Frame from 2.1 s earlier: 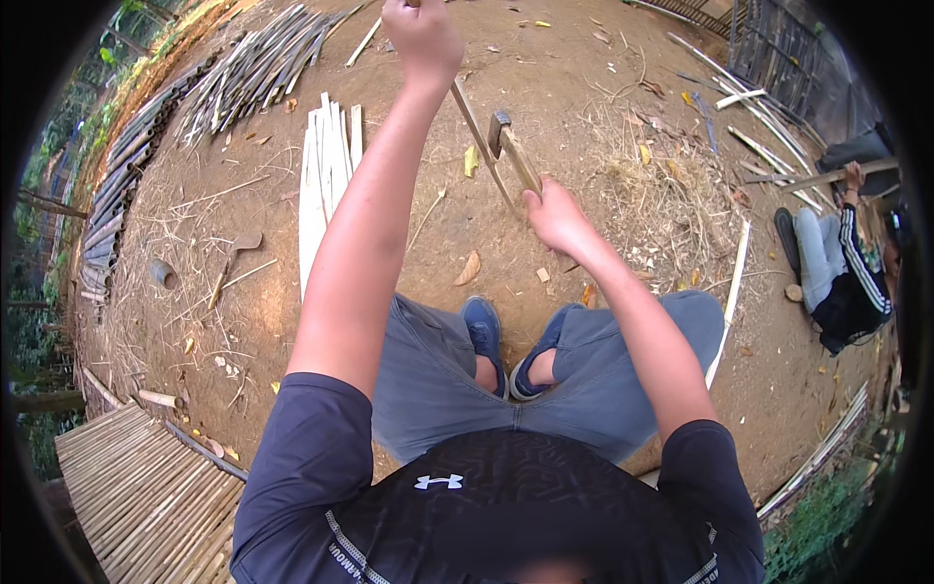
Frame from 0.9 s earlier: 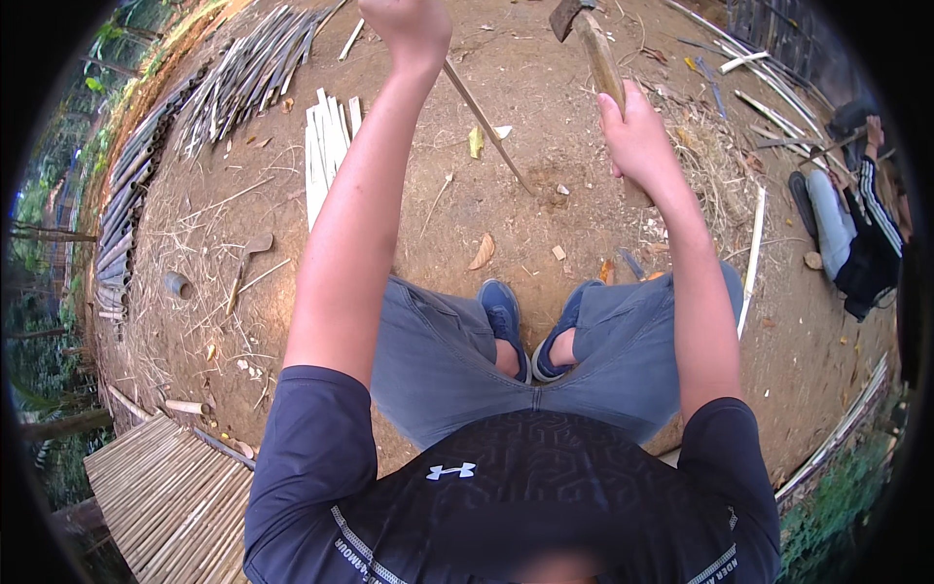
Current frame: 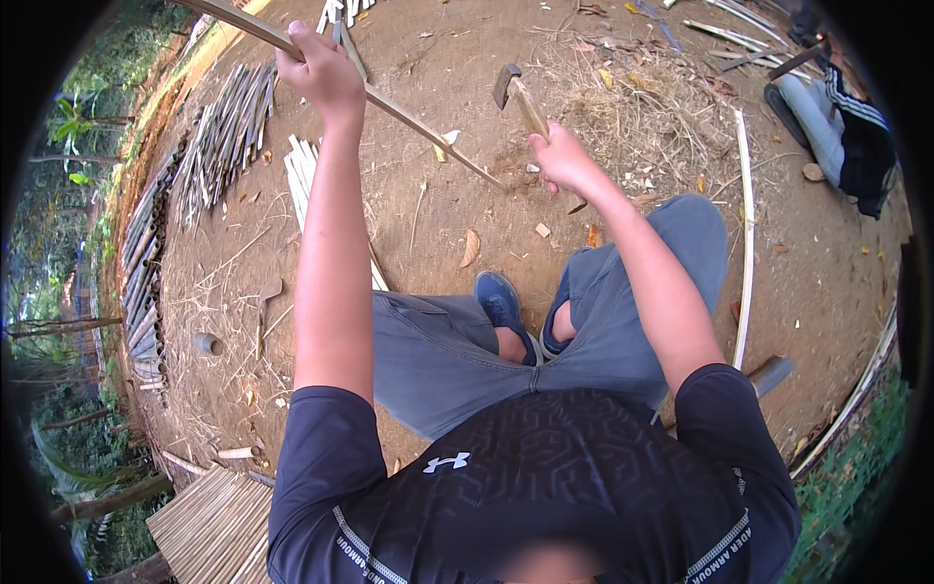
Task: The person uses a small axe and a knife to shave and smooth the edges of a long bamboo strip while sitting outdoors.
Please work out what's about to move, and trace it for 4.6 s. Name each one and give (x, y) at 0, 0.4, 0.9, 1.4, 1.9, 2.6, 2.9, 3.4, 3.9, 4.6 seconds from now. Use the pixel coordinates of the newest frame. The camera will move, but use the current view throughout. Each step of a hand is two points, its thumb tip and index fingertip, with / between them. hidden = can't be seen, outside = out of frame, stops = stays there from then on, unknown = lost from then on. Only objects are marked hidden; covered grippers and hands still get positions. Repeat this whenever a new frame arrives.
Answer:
long bamboo strip: (382, 102) (405, 116) (383, 122) (387, 126) (386, 131) (375, 139) (383, 144) (377, 138) (382, 137) (375, 141)
small axe with wooden handle: (530, 114) (535, 116) (470, 90) (464, 155) (459, 142) (465, 167) (473, 172) (481, 150) (522, 140) (496, 93)
left hand: (292, 26)/(319, 51) (320, 28)/(343, 56) (297, 43)/(321, 55) (300, 42)/(325, 53) (298, 47)/(323, 57) (285, 51)/(290, 38) (282, 54)/(278, 41) (280, 64)/(284, 51) (285, 60)/(301, 56) (287, 94)/(307, 95)
right hand: (531, 137)/(535, 141) (535, 141)/(541, 139) (485, 149)/(495, 148) (481, 181)/(494, 178) (473, 181)/(486, 177) (483, 200)/(495, 191) (491, 198)/(502, 191) (497, 183)/(507, 181) (525, 179)/(535, 181) (493, 146)/(508, 144)

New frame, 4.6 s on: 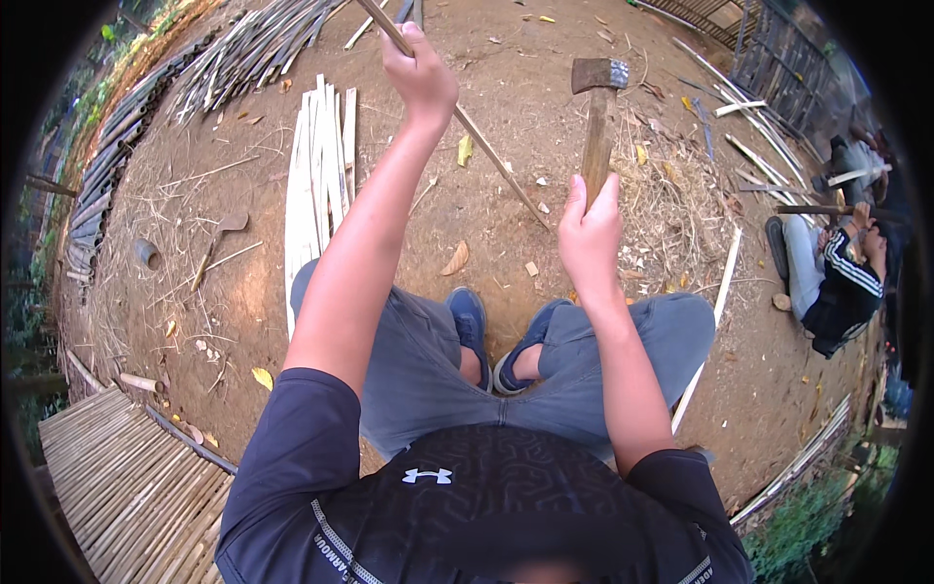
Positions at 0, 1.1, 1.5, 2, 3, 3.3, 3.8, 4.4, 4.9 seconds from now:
long bamboo strip: (464, 118) (460, 111) (471, 110) (474, 106) (474, 109) (485, 101) (488, 126) (501, 122) (471, 108)
small axe with wooden handle: (598, 139) (533, 153) (530, 155) (572, 132) (583, 167) (556, 149) (553, 106) (521, 161) (497, 156)
left hand: (410, 21)/(424, 35) outside outside outside/(447, 1) outside/(446, 14) outside/(467, 17) outside outside/(508, 1) outside/(462, 16)
right hand: (572, 183)/(583, 187) (528, 196)/(541, 200) (532, 195)/(546, 193) (549, 176)/(558, 182) (574, 202)/(573, 202) (558, 180)/(559, 181) (547, 143)/(555, 155) (523, 187)/(536, 185) (507, 194)/(517, 193)

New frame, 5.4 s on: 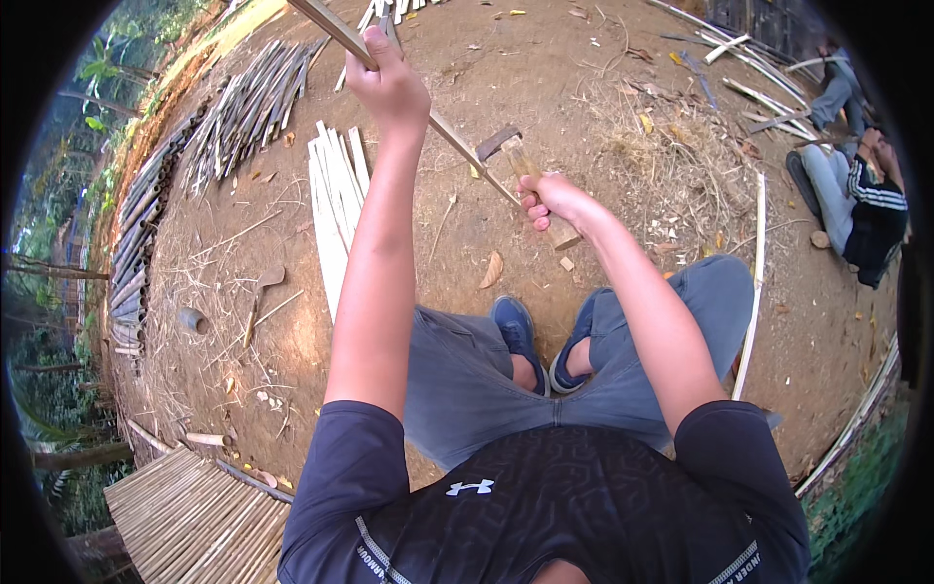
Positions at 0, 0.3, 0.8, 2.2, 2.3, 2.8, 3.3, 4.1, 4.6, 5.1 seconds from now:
long bamboo strip: (441, 126) (442, 130) (427, 130) (379, 121) (387, 112) (387, 107) (374, 119) (383, 110) (379, 106) (381, 117)
small axe with wooden handle: (524, 169) (522, 102) (520, 170) (525, 210) (537, 189) (495, 178) (514, 161) (525, 152) (534, 128) (491, 201)
left hand: (374, 30)/(391, 58) (375, 32)/(394, 59) (352, 49)/(375, 73) (252, 33)/(281, 51) (262, 22)/(289, 44) (271, 23)/(299, 41) (255, 43)/(287, 64) (268, 42)/(293, 59) (269, 0)/(294, 25) (263, 14)/(285, 41)
right hand: (524, 185)/(521, 195) (523, 154)/(529, 155) (521, 188)/(520, 193) (533, 231)/(542, 230) (540, 216)/(549, 219) (514, 210)/(523, 214) (520, 175)/(529, 184) (531, 169)/(537, 175) (544, 158)/(550, 161) (512, 232)/(523, 229)

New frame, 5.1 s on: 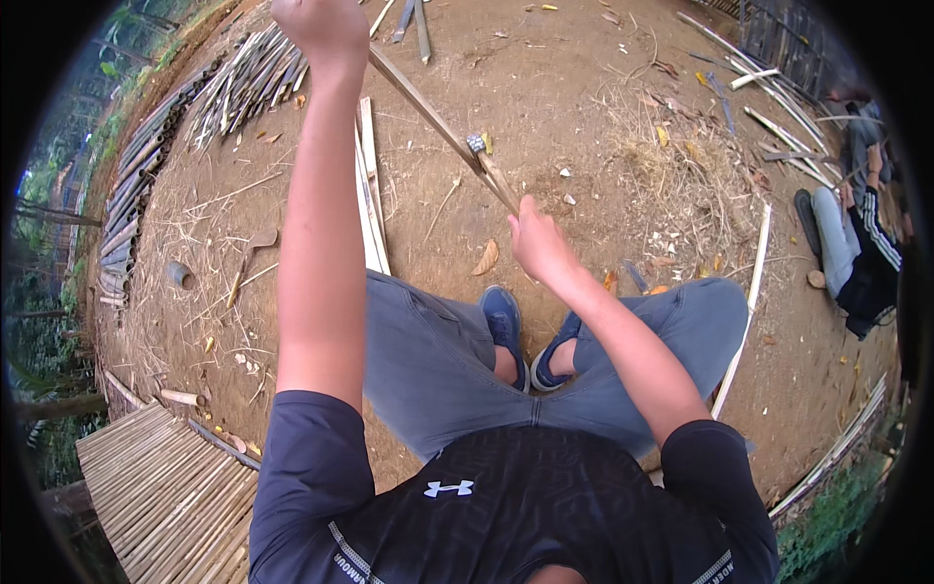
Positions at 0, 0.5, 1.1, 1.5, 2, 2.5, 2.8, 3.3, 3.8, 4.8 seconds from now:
long bamboo strip: (397, 77) (367, 80) (360, 84) (361, 84) (378, 83) (367, 73) (366, 80) (371, 73) (371, 47) (517, 95)
small axe with wooden handle: (498, 180) (516, 126) (512, 173) (491, 189) (570, 171) (571, 182) (557, 236) (564, 250) (570, 263) (570, 263)
left hand: outside outside/(276, 5) outside/(271, 19) outside/(276, 12) outside/(278, 8) outside outside outside outside (466, 149)/(453, 143)
right hand: (514, 214)/(526, 213) (514, 161)/(525, 166) (508, 180)/(512, 192) (518, 228)/(522, 225) (563, 196)/(571, 196) (552, 202)/(563, 197) (553, 255)/(565, 242) (501, 194)/(517, 160) (471, 169)/(467, 146) (533, 76)/(547, 83)

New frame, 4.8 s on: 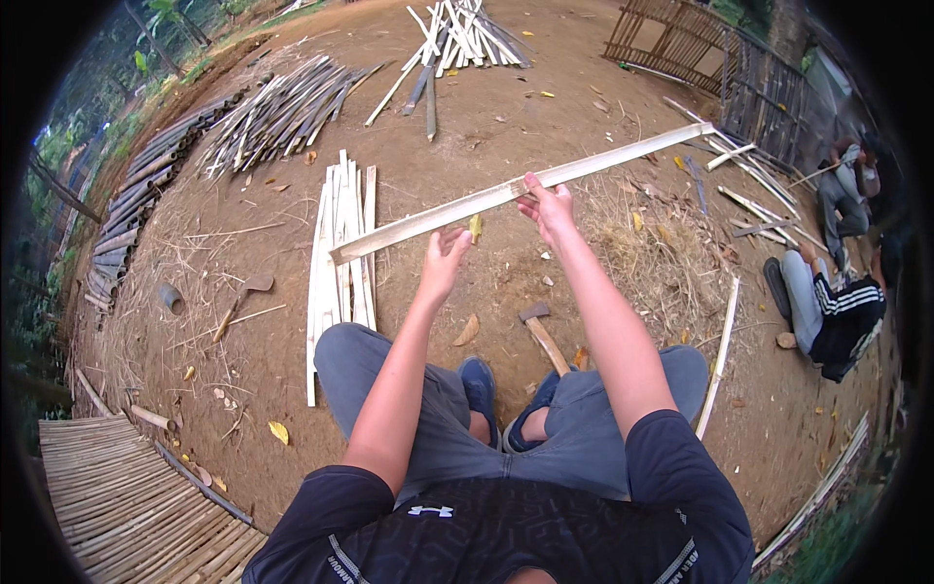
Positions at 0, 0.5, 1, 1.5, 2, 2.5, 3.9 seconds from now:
long bamboo strip: (514, 188) (426, 219) (422, 224) (419, 201) (424, 192) (412, 189) (399, 191)
small axe with wooden handle: (546, 342) (543, 340) (541, 338) (540, 337) (546, 340) (554, 295) (565, 257)
left hand: (466, 233)/(454, 226) (359, 205)/(373, 192) (362, 192)/(382, 203) (365, 147)/(378, 169) (360, 130)/(373, 157) (352, 123)/(364, 147) (355, 114)/(359, 137)
right hand: (529, 173)/(540, 178) (461, 203)/(457, 212) (457, 222)/(450, 229) (544, 368)/(562, 353) (554, 362)/(561, 358) (545, 297)/(547, 302) (562, 285)/(563, 282)

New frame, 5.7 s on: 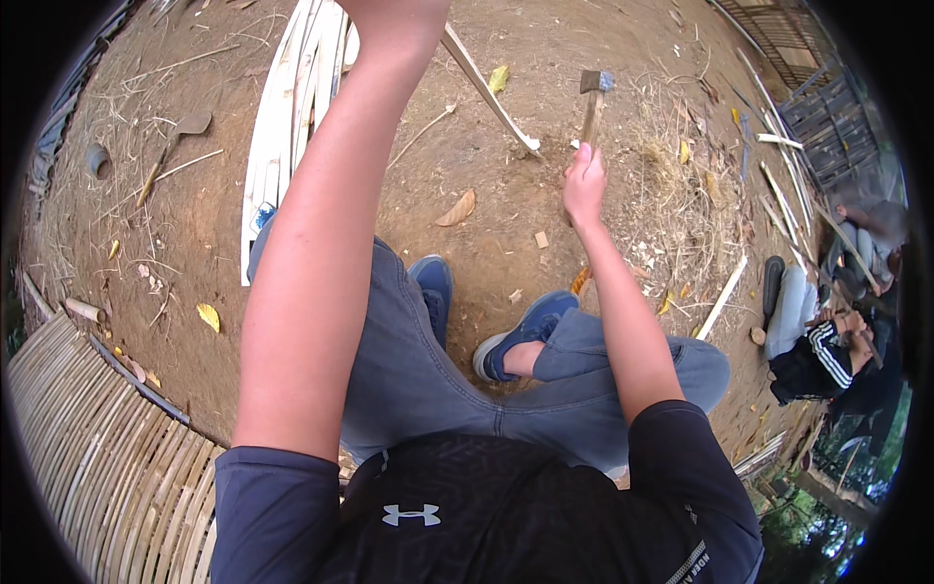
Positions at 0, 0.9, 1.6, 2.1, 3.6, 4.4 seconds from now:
long bamboo strip: (452, 44) (431, 45) (436, 42) (447, 39) (431, 46) (430, 40)
small axe with wooden handle: (591, 120) (535, 157) (539, 161) (559, 153) (541, 165) (544, 162)
right hand: (577, 149)/(570, 163) (541, 175)/(552, 185) (539, 179)/(548, 189) (552, 176)/(558, 184) (549, 181)/(558, 191) (550, 183)/(559, 192)

